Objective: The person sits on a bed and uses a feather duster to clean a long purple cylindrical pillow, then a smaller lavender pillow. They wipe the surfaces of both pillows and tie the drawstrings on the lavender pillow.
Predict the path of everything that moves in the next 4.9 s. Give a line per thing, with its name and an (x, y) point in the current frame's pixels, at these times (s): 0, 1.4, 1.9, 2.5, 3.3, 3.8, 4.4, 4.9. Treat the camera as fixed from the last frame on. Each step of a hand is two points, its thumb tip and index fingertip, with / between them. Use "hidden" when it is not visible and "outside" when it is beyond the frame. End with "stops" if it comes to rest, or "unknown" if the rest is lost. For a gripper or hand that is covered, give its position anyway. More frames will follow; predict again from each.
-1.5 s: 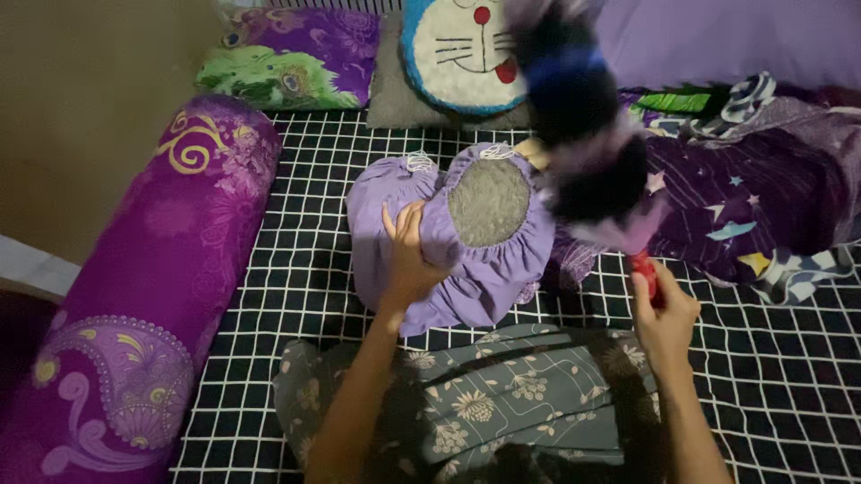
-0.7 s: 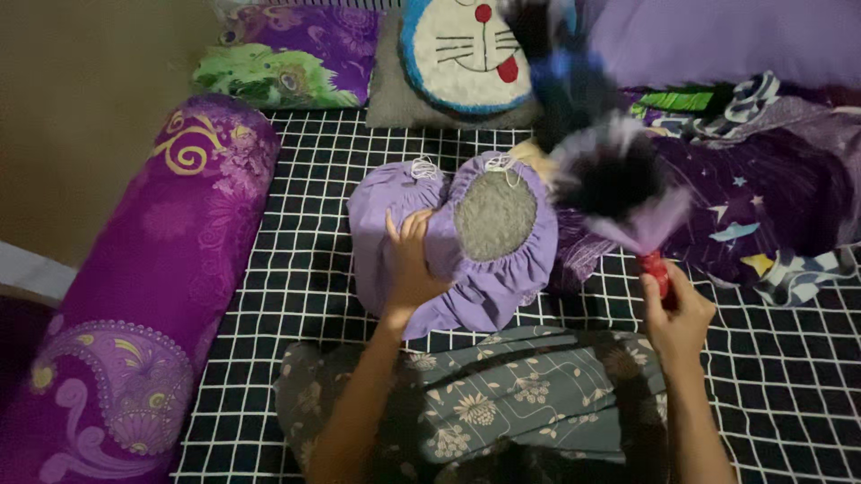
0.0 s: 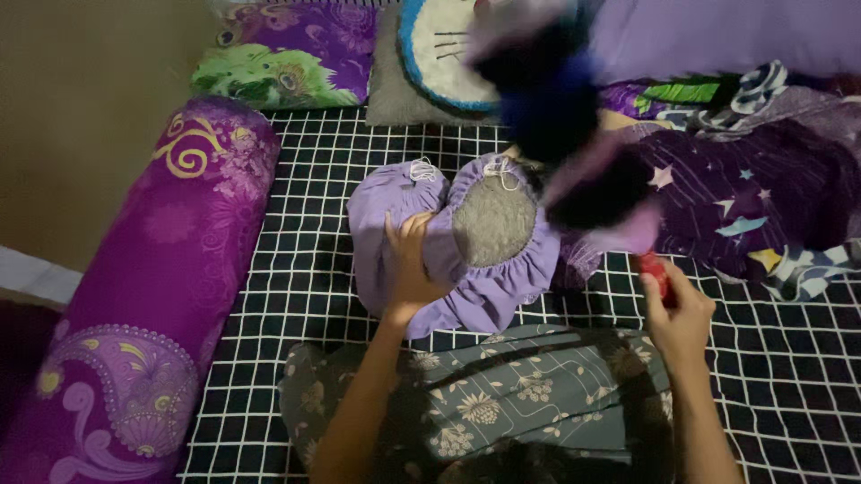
feather duster with red handle: (572, 141) (593, 218) stops
lavender drawstring bolster pillow: (448, 250) (438, 266) (401, 270) (391, 276) stops
left hand: (467, 272)/(430, 214) (472, 252)/(445, 213) (495, 220)/(492, 214) (455, 199)/(477, 204) (465, 171)/(479, 166) (498, 194)/(493, 172) (489, 202)/(488, 190) (491, 211)/(490, 201)
right hand: (645, 277)/(654, 261) (523, 232)/(523, 228) (520, 248)/(523, 233) (577, 209)/(569, 210) (584, 196)/(575, 199) (611, 197)/(602, 198) (736, 162)/(731, 174) (522, 225)/(534, 208)

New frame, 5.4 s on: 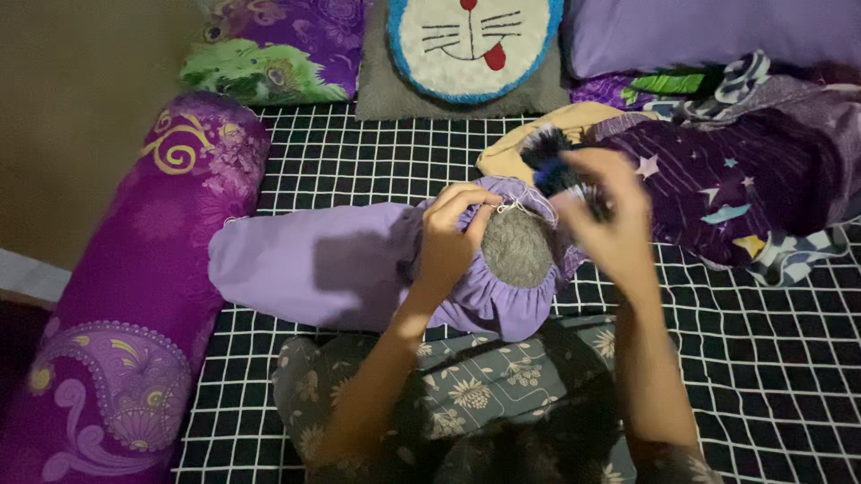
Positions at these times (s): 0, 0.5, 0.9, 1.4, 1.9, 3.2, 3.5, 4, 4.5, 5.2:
left hand: (490, 209)/(492, 200) (484, 209)/(488, 203) (482, 209)/(478, 214) (455, 199)/(449, 186) (465, 210)/(461, 200) (502, 227)/(497, 188) (491, 220)/(489, 211) (487, 210)/(482, 202) (498, 218)/(491, 212) (489, 207)/(486, 200)
right hand: (560, 205)/(575, 164) (680, 229)/(671, 218) (507, 220)/(496, 194) (511, 191)/(515, 190) (523, 189)/(528, 184) (526, 197)/(511, 206) (557, 178)/(525, 193) (499, 217)/(508, 205) (503, 206)/(508, 202) (504, 203)/(505, 204)

